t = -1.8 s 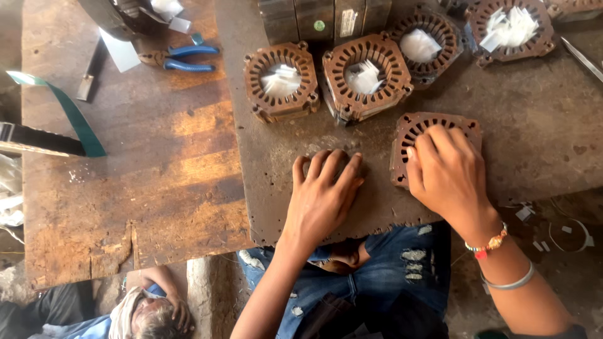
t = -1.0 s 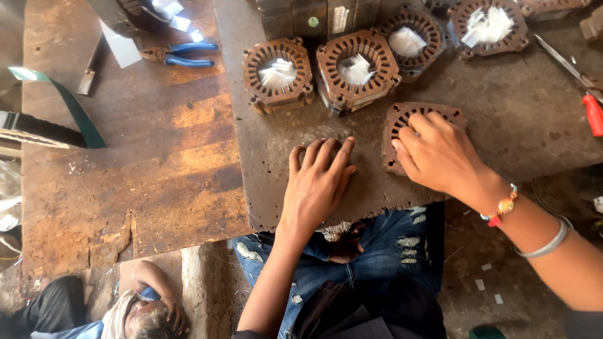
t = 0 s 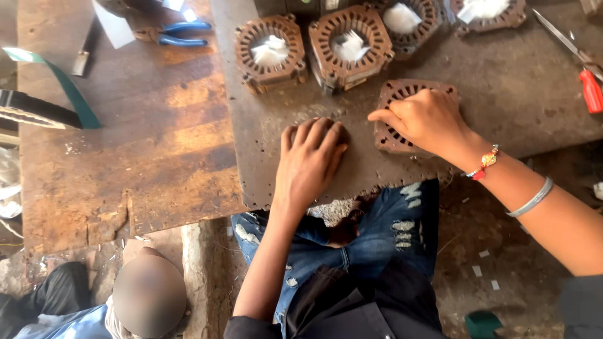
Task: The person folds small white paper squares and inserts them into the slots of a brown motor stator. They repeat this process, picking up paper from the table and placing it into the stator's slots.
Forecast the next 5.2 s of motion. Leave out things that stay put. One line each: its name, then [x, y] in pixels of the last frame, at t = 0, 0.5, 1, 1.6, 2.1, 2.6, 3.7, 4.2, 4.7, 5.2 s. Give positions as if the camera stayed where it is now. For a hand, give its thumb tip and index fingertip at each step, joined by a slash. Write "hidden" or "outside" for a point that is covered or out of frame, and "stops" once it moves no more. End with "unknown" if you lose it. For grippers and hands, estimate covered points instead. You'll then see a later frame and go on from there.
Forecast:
brown motor stator: [416, 117] [416, 117] [432, 114] [430, 101] [384, 91] [358, 109] [343, 138] [343, 138] [338, 140] [296, 128]
pile of white paper squares: hidden [429, 74] [488, 85] [499, 42] [475, 53] [475, 53] [475, 53] [475, 53] [475, 53] [427, 65]
small stack of white paper squares: hidden [431, 101] [431, 101] [431, 101] [431, 101] [415, 103] hidden hidden hidden hidden
white paper square: hidden hidden hidden hidden hidden [275, 148] [261, 178] [342, 191] hidden hidden
left hand: [342, 147]/[337, 123] [345, 142]/[340, 119] [435, 161]/[435, 128] [435, 146]/[429, 116] [379, 137]/[364, 115] [369, 157]/[357, 132] [277, 172]/[257, 162] [326, 191]/[326, 190] [367, 180]/[349, 149] [333, 155]/[314, 135]
right hand: [373, 117]/[400, 122] [444, 18]/[453, 55] [501, 68]/[506, 96] [480, 66]/[479, 71] [437, 101]/[456, 66] [398, 138]/[387, 118] [486, 98]/[479, 89] [388, 185]/[390, 166] [429, 116]/[455, 83] [403, 109]/[407, 85]

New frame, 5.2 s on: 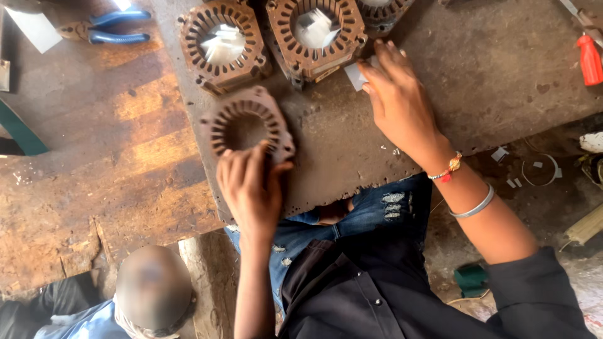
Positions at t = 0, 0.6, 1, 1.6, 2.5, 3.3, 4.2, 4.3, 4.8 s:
brown motor stator: [247, 130] [233, 136] stops
pile of white paper squares: [367, 72] [368, 55] [378, 51] [373, 46] [364, 66] [349, 82] [356, 81] [354, 82] [345, 89]
left hand: [291, 158]/[266, 140] [292, 155]/[282, 136] [370, 92]/[365, 50] [366, 95]/[358, 66] [365, 108]/[356, 81] [313, 132]/[323, 98] [316, 137]/[326, 101] [313, 135]/[319, 103] [297, 145]/[304, 105]
right hand: [362, 88]/[362, 60] [379, 63]/[388, 46] [407, 62]/[390, 55] [411, 64]/[392, 47] [413, 76]/[380, 66] [388, 74]/[362, 73] [424, 71]/[392, 54] [421, 76]/[389, 59] [379, 101]/[354, 96]

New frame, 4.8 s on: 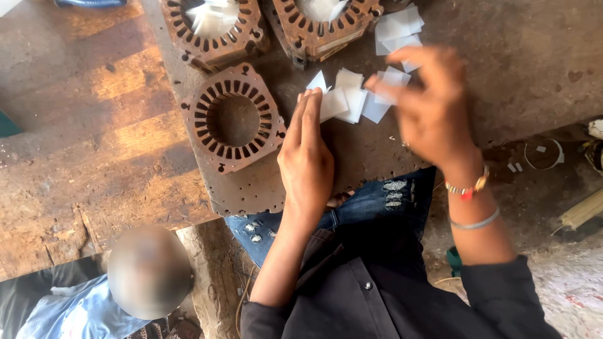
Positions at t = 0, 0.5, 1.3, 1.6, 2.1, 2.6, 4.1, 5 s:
pile of white paper squares: [369, 80] [365, 78] [383, 72] [391, 47] [402, 29] [385, 36] stops
folded white paper piece: hidden hidden [380, 137] [424, 129] [439, 108] [457, 95] [391, 138] [356, 135]
white paper square: hidden hidden hidden hidden hidden [383, 78] [342, 162] [344, 142]
left hand: [304, 133]/[315, 90] [302, 133]/[308, 85] [347, 129]/[350, 93] [414, 123]/[405, 63] [405, 60]/[417, 28] [341, 121]/[373, 77] [328, 174]/[329, 154] [337, 144]/[340, 126]
right hand: [403, 90]/[375, 83] [370, 108]/[347, 95] [377, 167]/[381, 140] [427, 141]/[427, 130] [434, 116]/[449, 102] [455, 100]/[469, 94] [401, 140]/[406, 140] [352, 136]/[357, 124]

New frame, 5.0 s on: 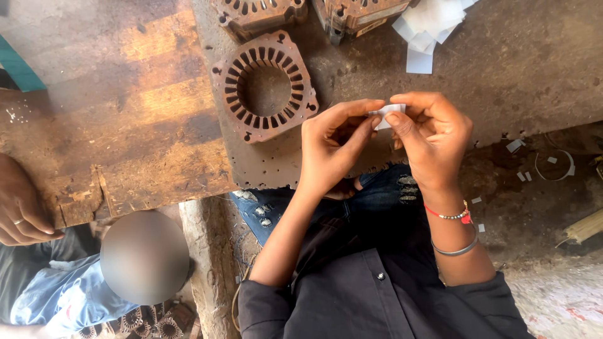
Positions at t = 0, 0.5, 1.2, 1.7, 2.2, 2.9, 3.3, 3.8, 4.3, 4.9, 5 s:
folded white paper piece: [394, 113] [393, 117] [389, 129] [389, 146] [386, 146] [475, 94] [480, 105] [489, 115] [391, 125] [389, 130] [388, 131]
white paper square: [383, 118] [383, 121] [381, 133] [379, 150] [378, 154] [273, 86] [273, 90] stops
white paper square: [419, 59] [419, 59] [419, 59] [419, 59] [419, 59] [419, 59] [419, 59] [398, 115] [381, 129] [380, 136] [381, 137]
left hand: [374, 121]/[378, 102] [372, 122]/[377, 108] [370, 132]/[377, 120] [367, 151]/[372, 139] [368, 152]/[373, 142] [266, 88]/[266, 76] [261, 91]/[271, 69] [405, 166]/[399, 123] [372, 133]/[371, 112] [367, 140]/[369, 124] [368, 141]/[370, 125]
right hand: [390, 113]/[396, 103] [392, 115]/[393, 107] [388, 122]/[392, 120] [404, 140]/[389, 134] [390, 142]/[389, 142] [478, 91]/[482, 87] [484, 103]/[487, 98] [493, 115]/[501, 109] [389, 127]/[395, 107] [385, 128]/[388, 119] [385, 128]/[388, 121]

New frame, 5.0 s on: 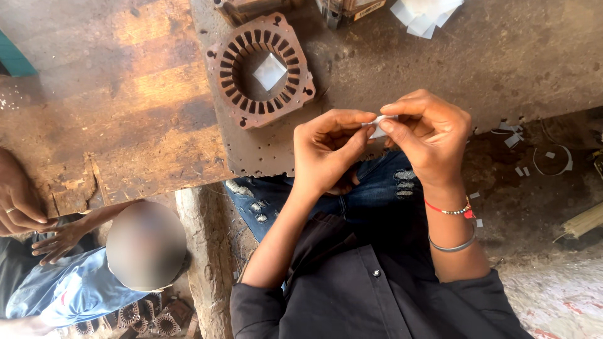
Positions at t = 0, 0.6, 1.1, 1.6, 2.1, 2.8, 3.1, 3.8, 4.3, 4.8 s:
folded white paper piece: [386, 121] [385, 123] [386, 132] [383, 136] [381, 137] [469, 66] [474, 72] [474, 67] [412, 118] [397, 97]
white paper square: [379, 128] [376, 130] [378, 135] [374, 138] [374, 143] [271, 63] [269, 70] stops
white paper square: hidden hidden hidden hidden hidden hidden [418, 27] [384, 61] [374, 123] [387, 102]
left hand: [366, 132]/[368, 116] [365, 131]/[368, 115] [364, 138]/[369, 114] [360, 140]/[360, 127] [361, 142]/[363, 129] [260, 75]/[259, 68] [254, 78]/[270, 58] [378, 116]/[378, 77] [360, 134]/[367, 108] [381, 107]/[384, 82]
right hand: [383, 119]/[386, 111] [379, 119]/[384, 110] [392, 127]/[392, 122] [390, 140]/[382, 129] [385, 130]/[383, 133] [485, 65]/[486, 64] [492, 71]/[493, 68] [490, 67]/[491, 68] [430, 116]/[433, 112] [401, 97]/[402, 81]

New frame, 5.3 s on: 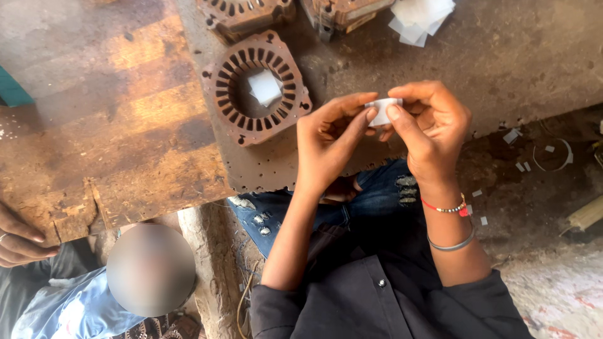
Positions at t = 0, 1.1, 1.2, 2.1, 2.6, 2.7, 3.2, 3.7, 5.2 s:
folded white paper piece: [388, 109] [384, 125] [385, 124] [380, 115] [396, 104] [397, 105] [474, 79] [469, 82] [383, 132]
white paper square: [379, 113] [375, 133] [375, 136] [376, 125] [263, 83] [256, 85] [255, 98] stops
white paper square: hidden hidden hidden hidden hidden hidden hidden [377, 122] [372, 140]
left hand: [370, 114]/[373, 95] [367, 133]/[368, 121] [366, 132]/[365, 124] [365, 125]/[363, 117] [257, 95]/[266, 88] [244, 101]/[254, 89] [371, 114]/[391, 68] [388, 162]/[374, 128] [362, 143]/[367, 120]
right hand: [393, 105]/[396, 95] [382, 121]/[385, 120] [382, 124]/[382, 123] [379, 107]/[379, 113] [400, 107]/[402, 104] [400, 109]/[402, 105] [477, 83]/[487, 76] [471, 84]/[478, 86] [381, 132]/[383, 128]

